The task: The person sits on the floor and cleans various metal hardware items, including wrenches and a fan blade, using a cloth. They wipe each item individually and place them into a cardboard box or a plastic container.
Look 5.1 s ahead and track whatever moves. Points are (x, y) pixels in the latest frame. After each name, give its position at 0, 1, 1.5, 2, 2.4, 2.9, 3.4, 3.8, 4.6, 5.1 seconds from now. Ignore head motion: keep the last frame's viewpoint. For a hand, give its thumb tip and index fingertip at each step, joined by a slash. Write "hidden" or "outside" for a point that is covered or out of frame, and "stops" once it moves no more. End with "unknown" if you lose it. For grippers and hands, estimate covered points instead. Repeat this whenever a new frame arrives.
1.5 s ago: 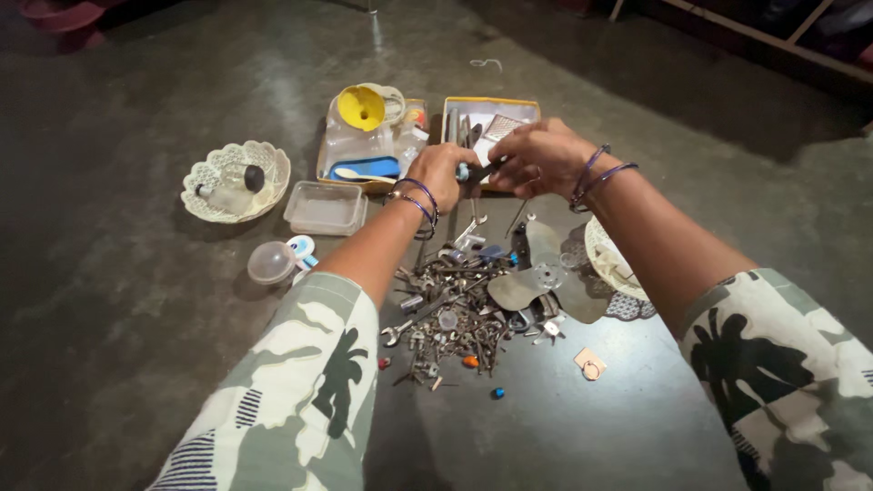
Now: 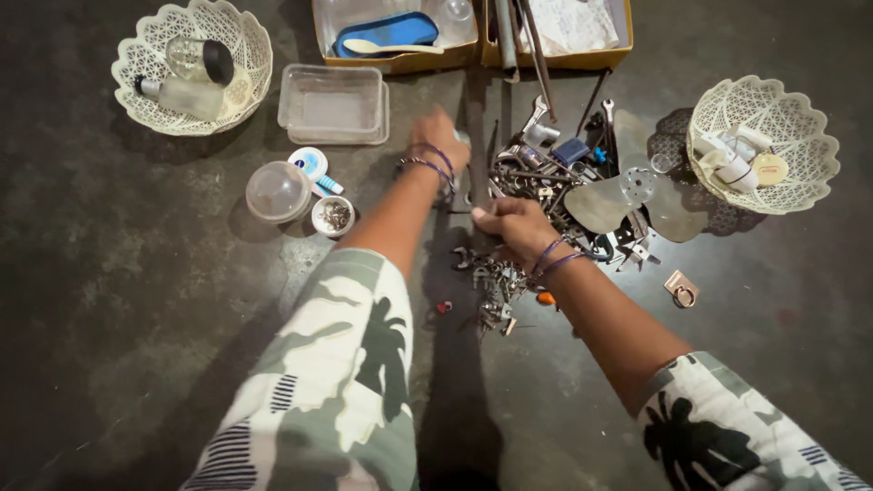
long flat metal blade: (477, 157) (461, 162) (457, 163) (454, 176) (466, 158) (464, 153) (463, 144) (467, 144) (504, 147) (530, 144)
crumpled cleaning cloth: (460, 147) (449, 190) (450, 133) (434, 100) (456, 116) (454, 109) (453, 100) (456, 78) (532, 75) (554, 83)
left hand: (458, 139)/(445, 115) (452, 143)/(458, 154) (464, 122)/(457, 124) (449, 104)/(437, 112) (468, 119)/(455, 126) (463, 117)/(450, 122) (464, 100)/(463, 111) (461, 49)/(451, 58) (561, 84)/(550, 81) (595, 85)/(564, 83)
right hand: (478, 214)/(486, 227) (456, 229)/(456, 236) (465, 248)/(464, 254) (471, 267)/(471, 270) (475, 240)/(477, 244) (472, 234)/(476, 240) (473, 234)/(484, 240) (481, 242)/(491, 247) (579, 41)/(580, 49) (591, 17)/(591, 29)

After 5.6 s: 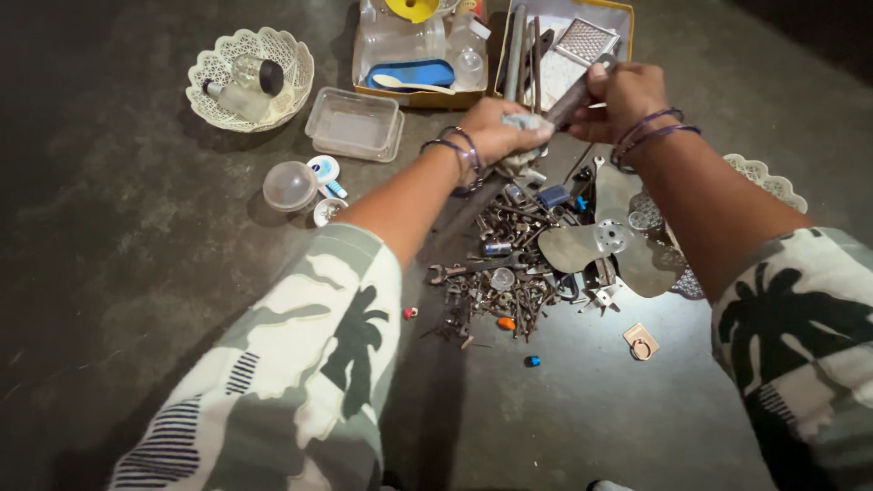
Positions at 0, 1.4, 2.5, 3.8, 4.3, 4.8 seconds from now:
long flat metal blade: (525, 147) (570, 104) (550, 79) (513, 121) (514, 128) (502, 134)
crumpled cleaning cloth: (524, 134) (528, 170) (523, 134) (508, 116) (503, 108) (471, 74)
left hand: (547, 136)/(541, 134) (547, 176)/(544, 176) (539, 144)/(533, 138) (517, 103)/(504, 106) (511, 105)/(500, 109) (499, 84)/(481, 80)
right hand: (596, 67)/(590, 76) (567, 114)/(566, 117) (542, 130)/(545, 128) (520, 156)/(529, 159) (526, 173)/(534, 174) (526, 194)/(528, 195)

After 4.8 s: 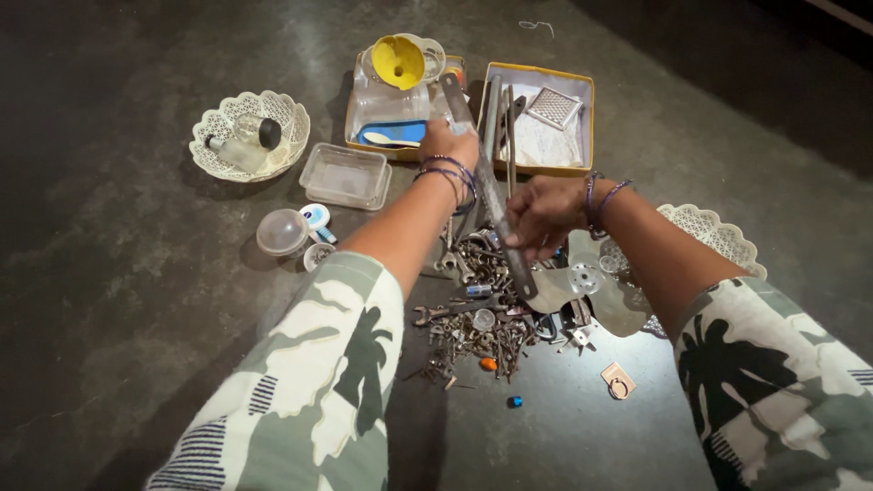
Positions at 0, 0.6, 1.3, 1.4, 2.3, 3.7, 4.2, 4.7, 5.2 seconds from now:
long flat metal blade: (488, 184) (496, 193) (512, 213) (530, 213) (517, 131) (509, 128) stops
crumpled cleaning cloth: (458, 131) (456, 119) (420, 106) (411, 122) (472, 149) (460, 202) (426, 247) stops
three-wing metal fan blade: (584, 278) (584, 278) (584, 278) (584, 278) (584, 278) (584, 278) (597, 268) (580, 230) (557, 219)
left hand: (484, 140)/(467, 136) (471, 119)/(448, 115) (434, 111)/(409, 106) (420, 125)/(401, 119) (483, 164)/(477, 153) (468, 240)/(474, 231) (562, 289)/(562, 245) (570, 272)/(551, 202) (547, 256)/(530, 195)
right hand: (512, 238)/(514, 240) (527, 261)/(532, 257) (552, 270)/(551, 264) (556, 257)/(556, 252) (524, 152)/(522, 150) (579, 223)/(560, 224) (605, 260)/(591, 243) (586, 202)/(615, 174) (565, 228)/(571, 233)

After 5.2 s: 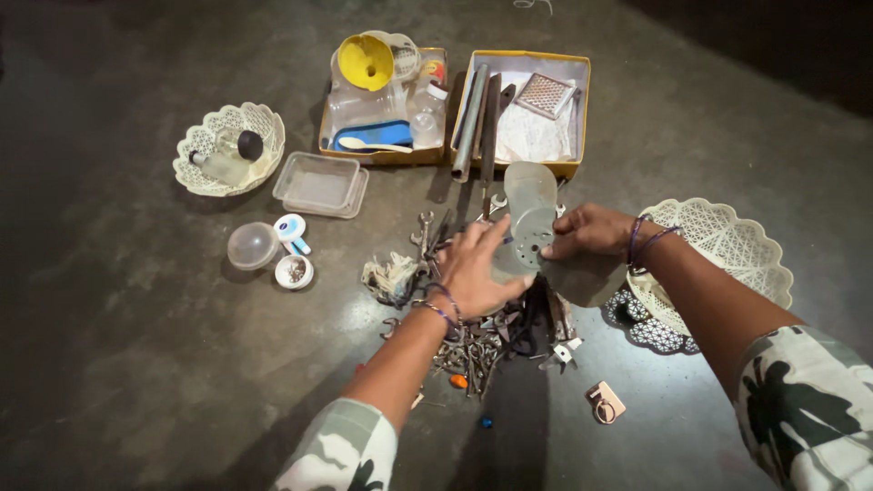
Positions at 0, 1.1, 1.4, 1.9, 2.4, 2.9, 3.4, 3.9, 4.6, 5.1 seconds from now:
crumpled cleaning cloth: (391, 278) (373, 324) (404, 341) (399, 287) (382, 257) (359, 255) (371, 255) (377, 243) (374, 242) (353, 243)
three-wing metal fan blade: (532, 245) (500, 239) (499, 238) (480, 246) (431, 299) (399, 301) stops
left hand: (521, 286)/(502, 221) (387, 328)/(383, 298) (428, 335)/(420, 303) (404, 277)/(402, 268) (396, 251)/(405, 245) (388, 281)/(403, 267) (388, 268)/(403, 259) (397, 254)/(408, 249) (390, 254)/(402, 252) (374, 255)/(382, 245)
right hand: (544, 253)/(554, 256) (508, 251)/(519, 238) (507, 249)/(517, 235) (487, 258)/(500, 256) (425, 319)/(442, 324) (382, 326)/(400, 274) (377, 323)/(401, 277) stops

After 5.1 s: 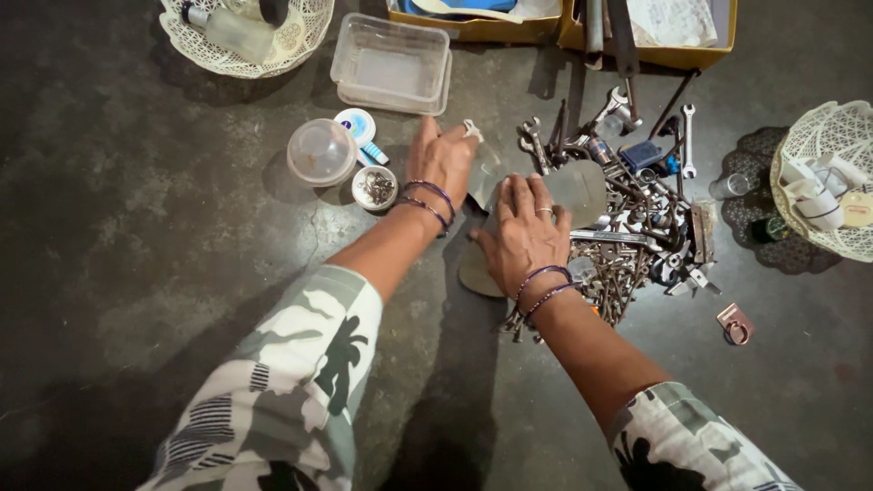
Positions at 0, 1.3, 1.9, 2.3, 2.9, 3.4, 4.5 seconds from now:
crumpled cleaning cloth: (468, 132) (479, 160) (485, 162) (477, 163) (497, 170) (499, 176) (476, 164)
left hand: (469, 149)/(474, 137) (474, 139)/(474, 138) (486, 189)/(486, 153) (487, 183)/(512, 172) (488, 152)/(495, 146) (493, 166)/(504, 168) (486, 190)/(484, 191)
right hand: (478, 235)/(508, 180) (506, 172)/(508, 170) (489, 240)/(516, 179) (489, 249)/(510, 184) (485, 251)/(514, 184) (481, 251)/(511, 185) (485, 242)/(509, 185)

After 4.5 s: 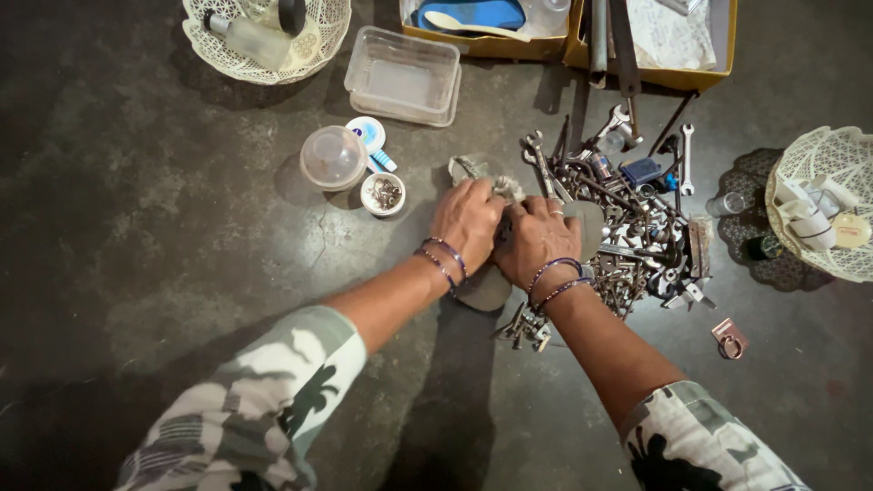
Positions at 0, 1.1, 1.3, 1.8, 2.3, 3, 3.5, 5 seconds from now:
crumpled cleaning cloth: (483, 177) (494, 163) (494, 165) (475, 140) (446, 178) (463, 178) (465, 185) (448, 180)
three-wing metal fan blade: (507, 235) (502, 232) (501, 231) (500, 231) (503, 225) (507, 215) (501, 215) (497, 222)
left hand: (491, 203)/(489, 204) (494, 190)/(506, 180) (488, 191)/(495, 182) (471, 170)/(474, 156) (443, 159)/(436, 156) (460, 198)/(464, 172) (453, 197)/(462, 191) (468, 215)/(462, 183)
right hand: (489, 254)/(513, 199) (476, 259)/(513, 195) (477, 260)/(513, 195) (474, 259)/(511, 195) (507, 218)/(532, 204) (505, 233)/(537, 228) (505, 232)/(553, 227) (494, 216)/(491, 198)

